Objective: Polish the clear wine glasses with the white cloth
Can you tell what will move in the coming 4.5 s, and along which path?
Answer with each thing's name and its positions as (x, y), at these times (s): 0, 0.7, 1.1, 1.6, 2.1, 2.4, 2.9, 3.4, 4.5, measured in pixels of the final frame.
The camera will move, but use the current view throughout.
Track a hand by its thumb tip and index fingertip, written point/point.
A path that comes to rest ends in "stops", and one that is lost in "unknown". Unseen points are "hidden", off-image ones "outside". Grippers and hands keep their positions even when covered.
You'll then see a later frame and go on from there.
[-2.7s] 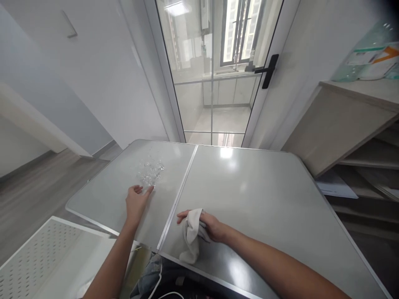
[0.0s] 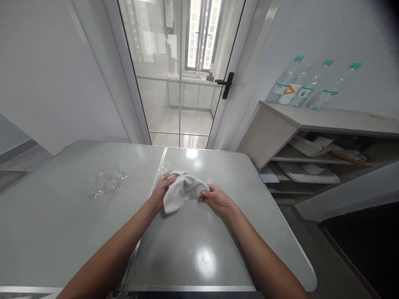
white cloth: (183, 190) (195, 187) (219, 180) (201, 189) (203, 188) (204, 187) (201, 188) (203, 185) (198, 185)
clear wine glass: (165, 175) (167, 175) (181, 178) (193, 190) (197, 186) (195, 189) (194, 188) (195, 186) (187, 187)
left hand: (177, 178)/(177, 176) (177, 174)/(172, 172) (182, 182)/(181, 170) (187, 195)/(192, 184) (189, 192)/(190, 186) (189, 191)/(189, 187) (187, 192)/(188, 189) (187, 190)/(190, 186) (177, 177)/(176, 179)
right hand: (204, 189)/(201, 186) (206, 184)/(207, 186) (228, 172)/(227, 180) (200, 196)/(200, 176) unknown

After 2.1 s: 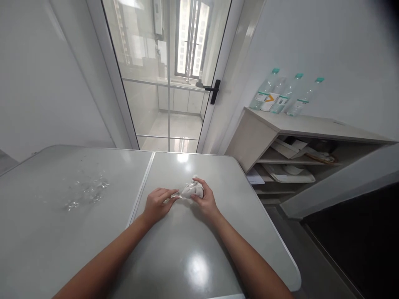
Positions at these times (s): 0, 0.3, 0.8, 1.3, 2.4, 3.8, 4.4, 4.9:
clear wine glass: (186, 192) (184, 194) (183, 194) (184, 192) (175, 194) (177, 194) (187, 192) (178, 195)
left hand: (178, 198)/(179, 192) (178, 197)/(178, 193) (176, 199)/(177, 195) (176, 196)/(179, 192) (165, 183)/(164, 185) (164, 182)/(163, 191) (179, 198)/(180, 194) (168, 186)/(167, 189)

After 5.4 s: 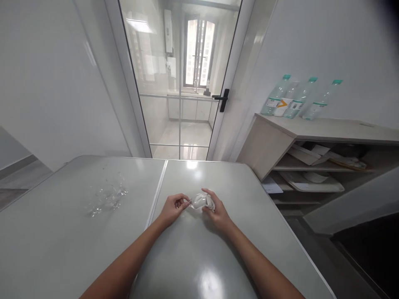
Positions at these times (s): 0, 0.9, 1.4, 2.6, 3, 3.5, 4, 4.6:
white cloth: (203, 201) (207, 198) (207, 200) (201, 202) (206, 205) (203, 206) (200, 212) (200, 218)
clear wine glass: (198, 203) (198, 200) (201, 204) (199, 204) (200, 206) (199, 208) (200, 218) (198, 220)
left hand: (190, 202)/(190, 202) (188, 202)/(191, 200) (192, 210)/(194, 208) (192, 205)/(192, 207) (193, 207)/(187, 216) (190, 207)/(190, 216) (193, 216)/(191, 222) (194, 222)/(191, 222)

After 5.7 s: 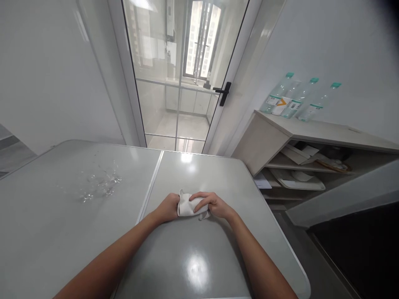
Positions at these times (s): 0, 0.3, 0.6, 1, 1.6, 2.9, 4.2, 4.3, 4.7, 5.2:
white cloth: (191, 206) (201, 210) (201, 208) (197, 202) (195, 206) (194, 192) (190, 203) (195, 203) (198, 212) (196, 208)
clear wine glass: (196, 205) (197, 204) (195, 201) (197, 208) hidden (191, 197) (195, 205) (195, 205) (199, 199) (196, 199)
left hand: (185, 209)/(183, 212) (187, 207)/(190, 207) (187, 202)/(190, 198) (185, 204)/(186, 205) (185, 202)/(183, 206) (185, 200)/(181, 204) (186, 209)/(185, 209) (186, 205)/(184, 207) (187, 200)/(184, 202) (186, 198)/(184, 202)
right hand: (209, 207)/(196, 212) (204, 208)/(194, 199) (200, 202)/(194, 192) (201, 204)/(195, 202) (206, 204)/(203, 208) (205, 199)/(198, 201) (198, 205)/(194, 205) (197, 201)/(192, 198) (196, 198)/(197, 202) (196, 198)/(196, 200)

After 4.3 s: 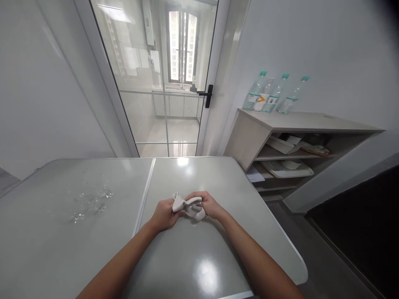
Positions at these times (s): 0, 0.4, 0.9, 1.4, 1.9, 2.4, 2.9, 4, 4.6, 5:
white cloth: (190, 207) (194, 216) (191, 212) (201, 178) (190, 206) (192, 205) (186, 198) (183, 218) (177, 229) (179, 212)
clear wine glass: (190, 209) (194, 202) (191, 202) (181, 188) (184, 192) (188, 197) (183, 194) (181, 200) (175, 206) (175, 206)
left hand: (182, 210)/(180, 212) (182, 205)/(180, 208) (181, 204)/(180, 207) (175, 196)/(173, 204) (182, 210)/(181, 216) (180, 201)/(178, 206) (178, 200)/(182, 203) (180, 201)/(179, 187) (175, 199)/(175, 197) (174, 196)/(178, 199)
right hand: (191, 205)/(186, 202) (191, 202)/(192, 205) (190, 202)/(191, 204) (201, 188)/(197, 182) (187, 212)/(188, 211) (195, 190)/(193, 195) (185, 200)/(182, 195) (181, 209)/(179, 208) (175, 216)/(176, 217) (183, 215)/(182, 213)

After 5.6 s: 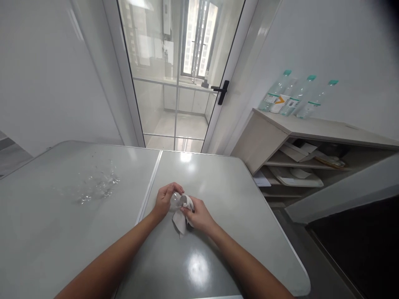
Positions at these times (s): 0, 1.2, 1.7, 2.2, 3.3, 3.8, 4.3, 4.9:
white cloth: (183, 215) (179, 214) (180, 218) (183, 210) (180, 213) (192, 202) (185, 209) (188, 208)
clear wine glass: (177, 201) (175, 202) (174, 202) (167, 196) (170, 196) (178, 193) (171, 192) (175, 197)
left hand: (173, 184)/(180, 194) (170, 183)/(178, 193) (170, 184)/(178, 193) (161, 180)/(168, 185) (164, 178)/(169, 185) (174, 182)/(177, 182) (167, 179)/(171, 182) (173, 180)/(175, 186)
right hand: (182, 208)/(183, 208) (180, 214)/(182, 213) (180, 210)/(183, 212) (184, 201)/(178, 196) (185, 200)/(182, 201) (195, 198)/(192, 197) (186, 199)/(185, 202) (193, 210)/(184, 211)

